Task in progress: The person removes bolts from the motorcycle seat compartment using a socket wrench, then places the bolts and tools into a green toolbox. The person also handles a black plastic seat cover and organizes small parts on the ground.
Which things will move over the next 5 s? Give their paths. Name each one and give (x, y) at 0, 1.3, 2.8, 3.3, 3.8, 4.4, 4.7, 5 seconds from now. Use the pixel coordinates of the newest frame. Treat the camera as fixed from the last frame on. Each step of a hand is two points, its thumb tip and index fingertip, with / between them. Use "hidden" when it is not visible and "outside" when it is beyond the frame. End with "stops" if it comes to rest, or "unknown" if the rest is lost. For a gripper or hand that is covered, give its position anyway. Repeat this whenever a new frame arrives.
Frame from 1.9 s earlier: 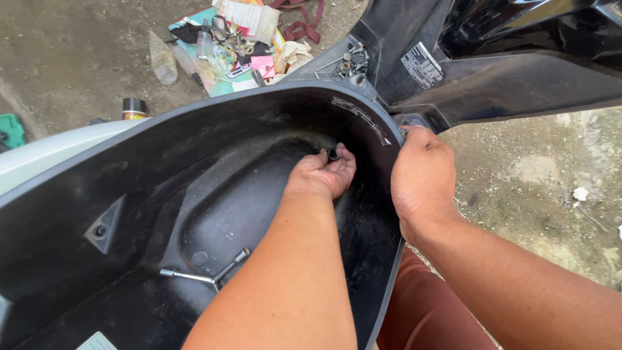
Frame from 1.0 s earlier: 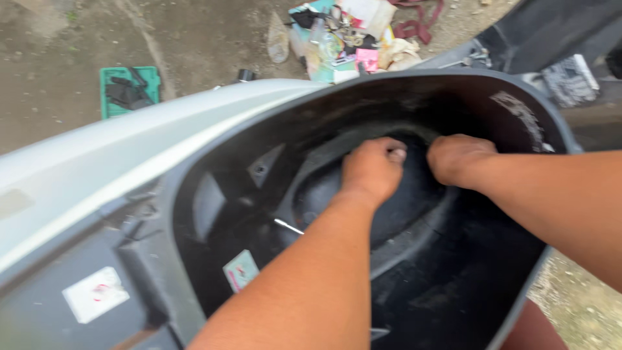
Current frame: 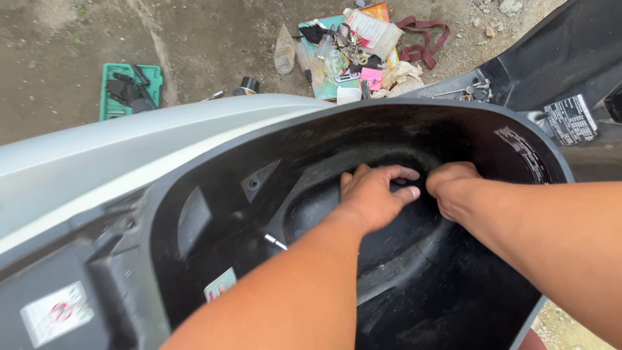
black deep socket: hidden outside (510, 300) (539, 278) outside outside outside outside
left hand: (416, 195)/(415, 180) (424, 188)/(425, 174) outside/(386, 336) (500, 277)/(487, 284) (523, 256)/(495, 243) (596, 271)/(549, 259) outside/(606, 313) (540, 252)/(515, 237)
right hand: (436, 194)/(440, 193) outside (507, 327)/(492, 277) (543, 304)/(517, 256) outside outside outside outside/(607, 251)

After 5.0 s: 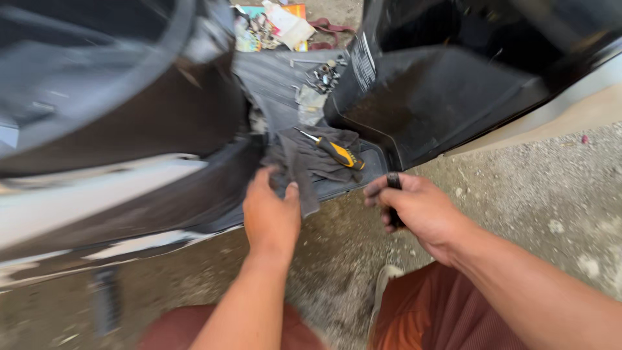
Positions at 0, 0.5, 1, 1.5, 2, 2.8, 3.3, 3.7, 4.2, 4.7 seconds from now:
black deep socket: (395, 199) (369, 152) (392, 160) (391, 157) (376, 170) (360, 155) (358, 152) (354, 155) stops
yellow and black screwdriver: (335, 151) (345, 147) (361, 154) (363, 148) (355, 159) (334, 144) (331, 141) stops
gray rag: (306, 163) (309, 164) (318, 171) (306, 158) (321, 158) (284, 166) (276, 169) stops
left hand: (297, 183)/(277, 165) (278, 161)/(267, 148) (286, 159)/(273, 141) (327, 142)/(332, 141) (318, 107)/(314, 95) (316, 147)/(319, 142) (320, 143)/(321, 137) (322, 145)/(325, 138) (323, 144)/(327, 139) (330, 144)/(328, 142)
right hand: (377, 195)/(367, 193) (353, 162)/(358, 141) (371, 165)/(371, 155) (371, 158)/(374, 146) (358, 172)/(360, 169) (346, 157)/(348, 136) (338, 153)/(340, 134) stops

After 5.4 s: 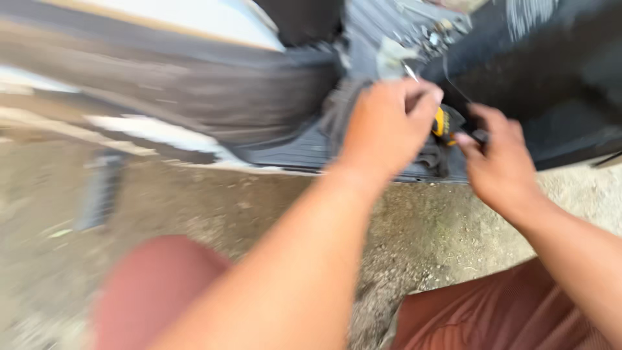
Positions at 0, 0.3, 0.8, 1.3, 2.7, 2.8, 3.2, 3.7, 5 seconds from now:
black deep socket: (479, 138) (554, 259) hidden hidden hidden hidden hidden hidden hidden
left hand: (430, 97)/(427, 100) (467, 196)/(450, 195) unknown
right hand: (459, 138)/(475, 108) (500, 236)/(486, 238) unknown

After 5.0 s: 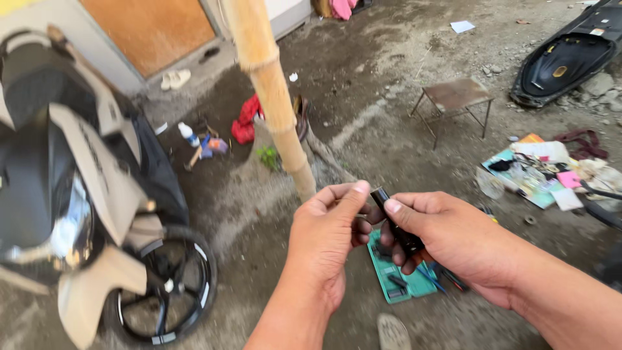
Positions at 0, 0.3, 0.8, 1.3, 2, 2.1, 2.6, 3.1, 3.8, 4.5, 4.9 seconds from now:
black deep socket: (397, 221) (419, 150) (479, 95) (507, 23) outside outside (559, 12) (536, 86) (534, 129) (536, 123) (526, 114)
left hand: (364, 183)/(366, 192) (377, 105)/(381, 113) (468, 50)/(467, 58) outside outside outside (600, 4)/(594, 14) (534, 84)/(530, 89) (481, 126)/(484, 129) (542, 126)/(538, 132) (556, 113)/(552, 122)
right hand: (386, 205)/(377, 231) (415, 132)/(399, 131) (480, 78)/(480, 87) (528, 6)/(521, 14) outside outside (572, 3)/(575, 23) (543, 82)/(547, 96) (531, 122)/(537, 129) (535, 116)/(545, 128) (532, 107)/(541, 119)

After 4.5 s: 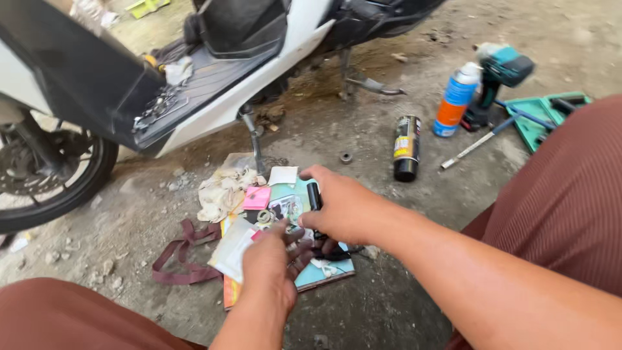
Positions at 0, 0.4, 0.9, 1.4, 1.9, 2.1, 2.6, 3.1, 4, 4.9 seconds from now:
black deep socket: (316, 202) (348, 202) (246, 181) (172, 235) (180, 261) (193, 258) (165, 264) (147, 218) (240, 168) (168, 240)
black motorcycle seat: outside outside outside outside outside outside outside outside (88, 273) (52, 298)
silver metal pin: hidden hidden hidden hidden hidden hidden outside outside (172, 310) (136, 266)
left hand: (285, 224)/(292, 224) (277, 188)/(289, 188) (58, 165)/(80, 157) outside outside outside outside outside outside outside
right hand: (306, 220)/(309, 183) (331, 203)/(325, 174) (225, 170)/(228, 143) (145, 237)/(145, 211) (162, 257)/(156, 244) (176, 254)/(175, 243) (144, 265)/(136, 244) (95, 191)/(115, 187) (222, 194)/(229, 149) (159, 265)/(167, 265)

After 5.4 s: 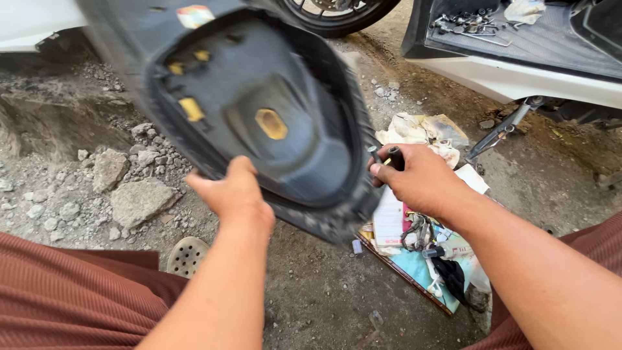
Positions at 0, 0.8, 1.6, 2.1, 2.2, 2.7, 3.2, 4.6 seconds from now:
black deep socket: (397, 158) (378, 179) (359, 173) (365, 174) (365, 173) (369, 200) (416, 184) (570, 226)
black motorcycle seat: (238, 97) (171, 115) (174, 140) (195, 107) (194, 108) (198, 106) (196, 99) (196, 99)
silver metal pin: (375, 157) (363, 190) (265, 167) (270, 175) (270, 169) (274, 187) (271, 172) (271, 172)
paper in clear plastic sleeve: (389, 219) (389, 219) (389, 219) (389, 219) (389, 219) (389, 219) (389, 219) (365, 185)
left hand: (248, 164)/(207, 160) (206, 178)/(161, 203) (220, 210)/(175, 222) (213, 176)/(170, 171) (213, 176)/(170, 174) (211, 160)/(145, 172) (369, 157)/(374, 150) (378, 181)/(369, 177)
right hand: (375, 171)/(373, 174) (360, 191)/(364, 192) (337, 179)/(336, 183) (345, 181)/(343, 181) (345, 181)/(343, 181) (366, 218)/(366, 220) (409, 187)/(419, 163) (567, 217)/(558, 212)

